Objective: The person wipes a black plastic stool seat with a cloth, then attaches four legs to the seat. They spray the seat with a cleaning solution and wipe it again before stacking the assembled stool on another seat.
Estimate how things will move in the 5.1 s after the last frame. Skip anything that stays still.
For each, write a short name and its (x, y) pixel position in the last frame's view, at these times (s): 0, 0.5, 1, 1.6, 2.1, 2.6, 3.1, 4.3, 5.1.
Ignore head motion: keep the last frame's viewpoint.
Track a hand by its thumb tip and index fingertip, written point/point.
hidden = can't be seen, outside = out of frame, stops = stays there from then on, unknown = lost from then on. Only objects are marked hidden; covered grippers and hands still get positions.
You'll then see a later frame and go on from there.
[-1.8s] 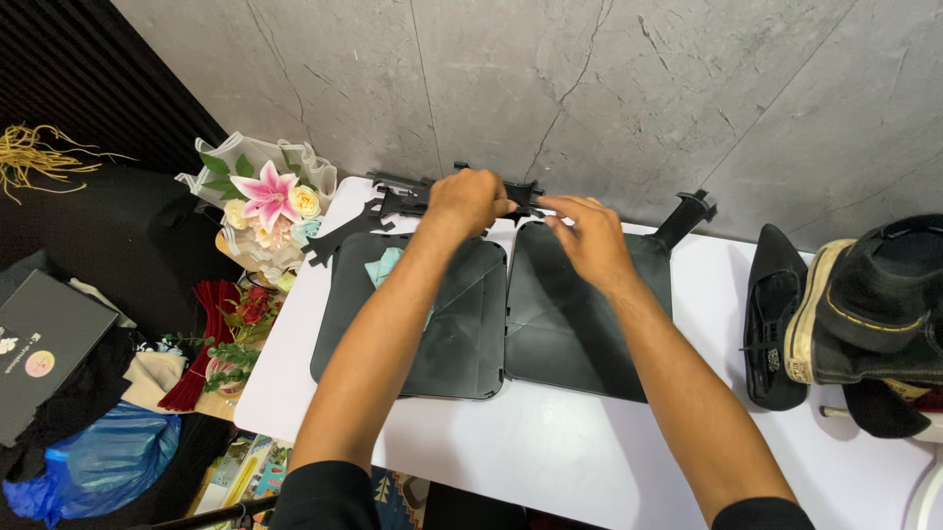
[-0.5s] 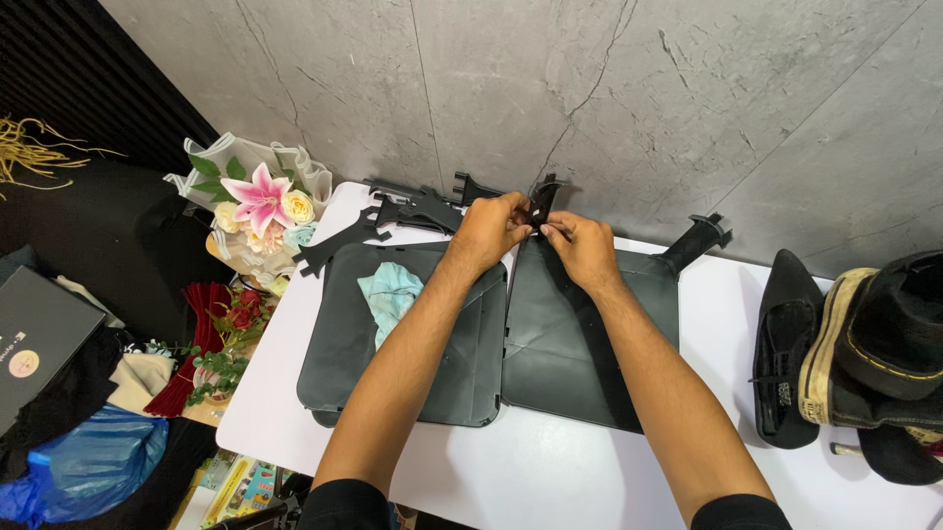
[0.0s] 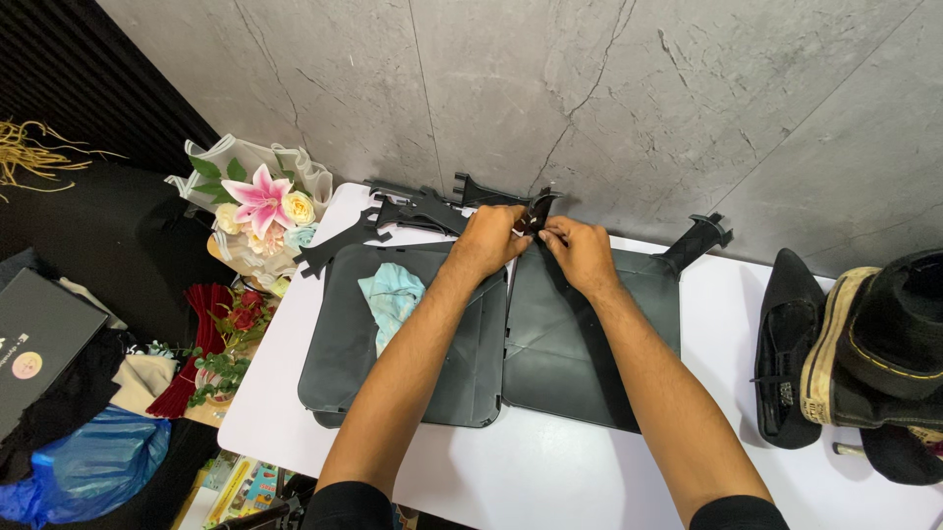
black plastic stool leg: (489, 194) (489, 194) (489, 194) (489, 194) (489, 194) (489, 194) (489, 194) hidden (468, 171)
black plastic stool leg: (439, 212) (439, 212) (439, 212) (439, 212) (439, 212) (439, 212) (439, 212) (470, 237) (442, 209)
left hand: (526, 238)/(525, 222) (528, 241)/(520, 224) (527, 243)/(522, 226) (510, 252)/(507, 227) (350, 233)/(350, 219) (337, 252)/(323, 231) (373, 199)/(367, 188) (445, 213)/(424, 195) (415, 159)/(412, 149)
right hand: (541, 235)/(542, 222) (539, 236)/(544, 224) (539, 238)/(546, 230) (527, 267)/(536, 235) (464, 308)/(467, 280) (466, 311)/(470, 284) (467, 314)/(471, 285) (482, 307)/(481, 283) (549, 280)/(548, 262)

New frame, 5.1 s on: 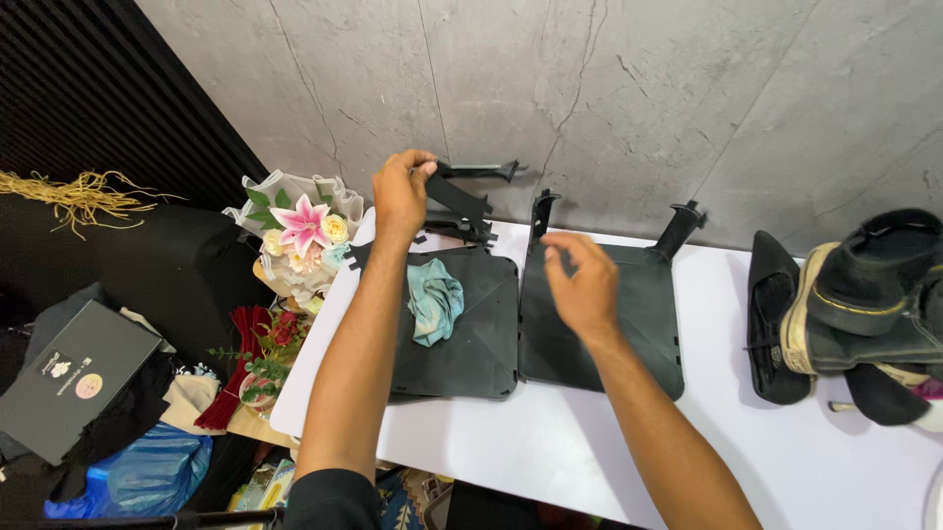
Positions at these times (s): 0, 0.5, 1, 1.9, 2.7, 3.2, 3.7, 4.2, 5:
black plastic stool leg: (477, 171) (665, 229) (730, 303) (731, 307) (714, 297) (710, 296) (712, 302) stops
black plastic stool leg: (458, 200) (629, 260) (594, 335) (587, 358) (587, 358) (587, 358) (588, 334) (525, 299) (518, 280)
left hand: (434, 164)/(431, 157) (639, 201)/(640, 191) (594, 264)/(602, 248) (641, 353)/(614, 286) (632, 334)/(610, 273) (630, 333)/(609, 271) (607, 288)/(587, 252) (538, 290)/(553, 259) (538, 311)/(528, 271)
right hand: (549, 249)/(547, 235) (667, 250)/(678, 216) (722, 308)/(754, 274) (714, 318)/(744, 286) (699, 305)/(708, 288) (698, 305)/(708, 285) (689, 316)/(732, 295) (586, 306)/(620, 252) (534, 277)/(526, 226)

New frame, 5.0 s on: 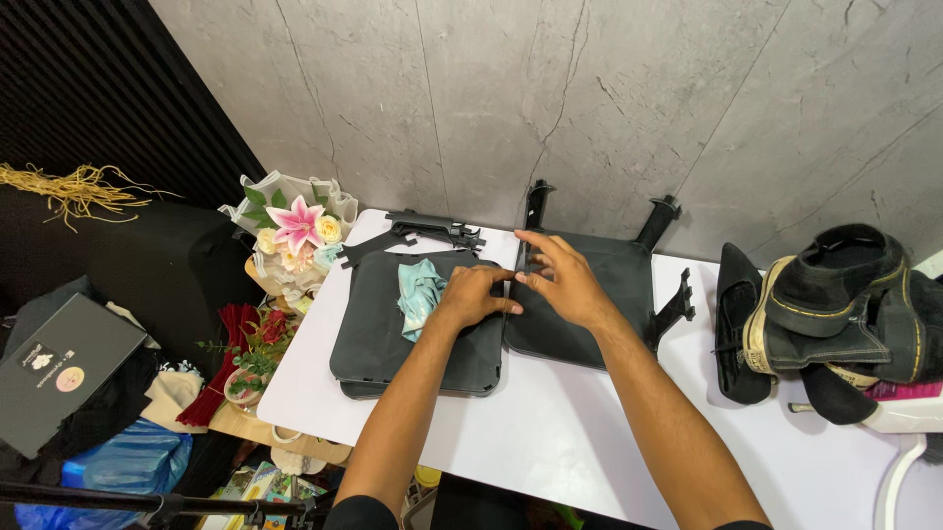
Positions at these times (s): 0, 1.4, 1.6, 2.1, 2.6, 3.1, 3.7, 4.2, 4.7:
black plastic stool leg: (505, 286) (507, 290) (513, 272) (509, 278) (495, 255) (540, 275) (522, 247) (512, 276) (515, 280)
left hand: (522, 313)/(514, 277) (519, 314)/(513, 278) (518, 313)/(513, 279) (517, 325)/(512, 289) (506, 283)/(516, 273) (510, 283)/(515, 243) (521, 281)/(523, 243) (510, 293)/(510, 260) (513, 299)/(512, 265)
right hand: (519, 279)/(515, 233) (584, 329)/(582, 311) (588, 332)/(585, 315) (586, 331)/(582, 315) (585, 329)/(583, 311) (573, 271)/(571, 258) (567, 283)/(562, 268) (589, 306)/(590, 291) (587, 311)/(587, 295)

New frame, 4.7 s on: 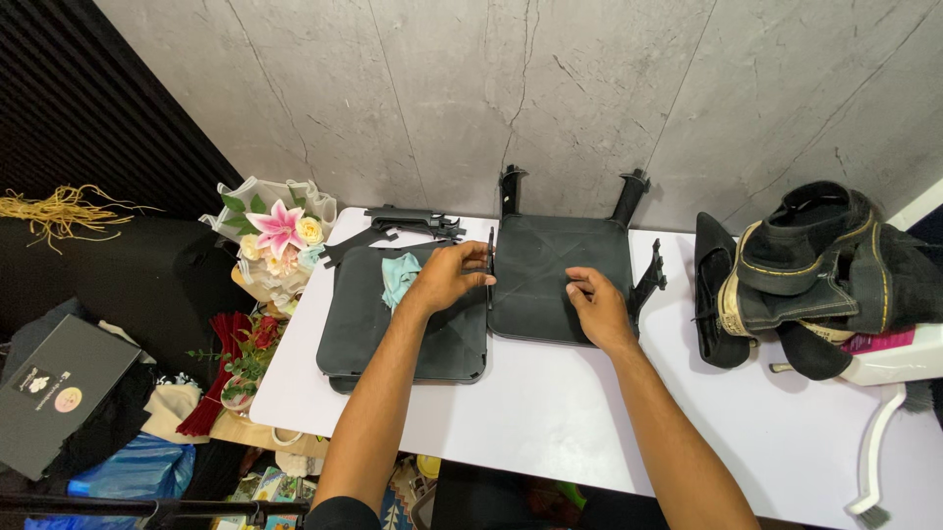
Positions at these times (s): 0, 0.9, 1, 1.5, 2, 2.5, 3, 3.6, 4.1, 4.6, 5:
light blue cloth: (398, 277) (398, 277) (398, 277) (404, 289) (461, 310) (517, 302) (536, 297) (584, 331) (610, 337) stops
black square plastic stool seat: (402, 312) (402, 312) (402, 312) (402, 312) (402, 312) (419, 304) (383, 270) (476, 221) (581, 197) (656, 210) (628, 213)
white spray bottle with pink label: (899, 355) (899, 355) (899, 355) (899, 355) (899, 355) (899, 355) (899, 355) (899, 355) (899, 355) outside outside
left hand: (494, 282)/(491, 249) (483, 278)/(494, 251) (492, 280)/(491, 251) (427, 295)/(408, 254) (433, 278)/(425, 259) (354, 280)/(336, 283) (299, 231)/(290, 227) (369, 216)/(371, 207) (470, 197)/(473, 186) (540, 195)/(542, 185) (518, 198)/(524, 192)
right hand: (570, 287)/(570, 272) (567, 292)/(563, 277) (566, 292)/(562, 278) (508, 312)/(506, 300) (467, 314)/(475, 276) (521, 302)/(535, 261) (538, 292)/(552, 254) (585, 321)/(604, 295) (888, 324)/(921, 322) outside outside

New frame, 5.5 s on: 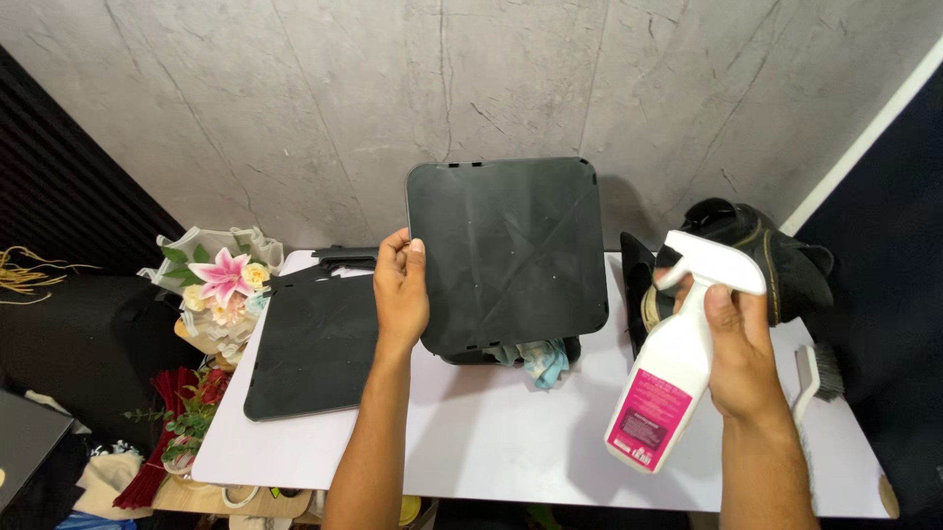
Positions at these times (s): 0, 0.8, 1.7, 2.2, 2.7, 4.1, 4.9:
light blue cloth: (536, 361) (536, 361) (536, 361) (538, 351) (574, 328) (521, 197) (552, 208)
black square plastic stool seat: (507, 255) (503, 241) (498, 244) (487, 237) (465, 245) (494, 295) (471, 275)
white spray bottle with pink label: (672, 365) (756, 382) (817, 339) (809, 345) stops
left hand: (416, 240)/(419, 231) (399, 241)/(403, 229) (400, 244)/(403, 235) (386, 247)/(389, 239) (368, 264)/(370, 255) (409, 287)/(409, 272) (377, 283)/(380, 266)
right hand: (718, 283)/(697, 254) (785, 318)/(808, 312) (861, 313)/(894, 290) (557, 366)/(564, 336) (619, 342)/(617, 322) (516, 236)/(513, 190) (553, 247)/(551, 204)

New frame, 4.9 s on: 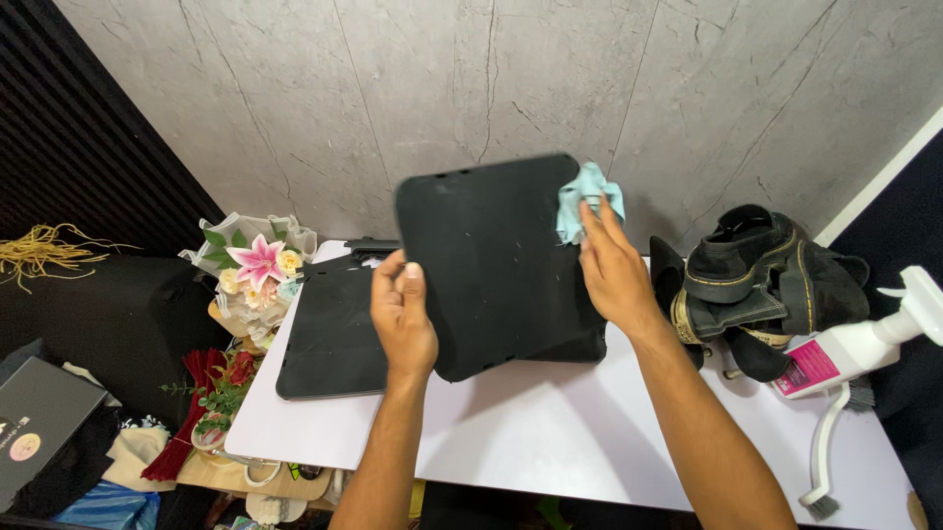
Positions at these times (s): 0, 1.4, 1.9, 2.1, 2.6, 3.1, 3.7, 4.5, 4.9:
light blue cloth: (588, 202) (524, 187) (487, 204) (566, 165) (476, 304) (526, 207) (465, 301) (571, 264) (475, 315)
black square plastic stool seat: (501, 266) (549, 277) (559, 280) (515, 274) (481, 220) (523, 266) (536, 266) (473, 262) (501, 262)
left hand: (410, 269)/(412, 253) (452, 276)/(453, 258) (453, 279)/(455, 261) (429, 277)/(430, 260) (395, 255)/(393, 239) (426, 264)/(430, 251) (428, 267)/(435, 257) (385, 265)/(393, 258) (406, 263)/(410, 256)
right hand: (582, 243)/(582, 201) (523, 243)/(521, 192) (496, 266)/(487, 210) (553, 225)/(560, 169) (491, 354)/(477, 313) (517, 266)/(514, 218) (497, 329)/(468, 317) (589, 301)/(558, 273) (500, 350)/(472, 333)

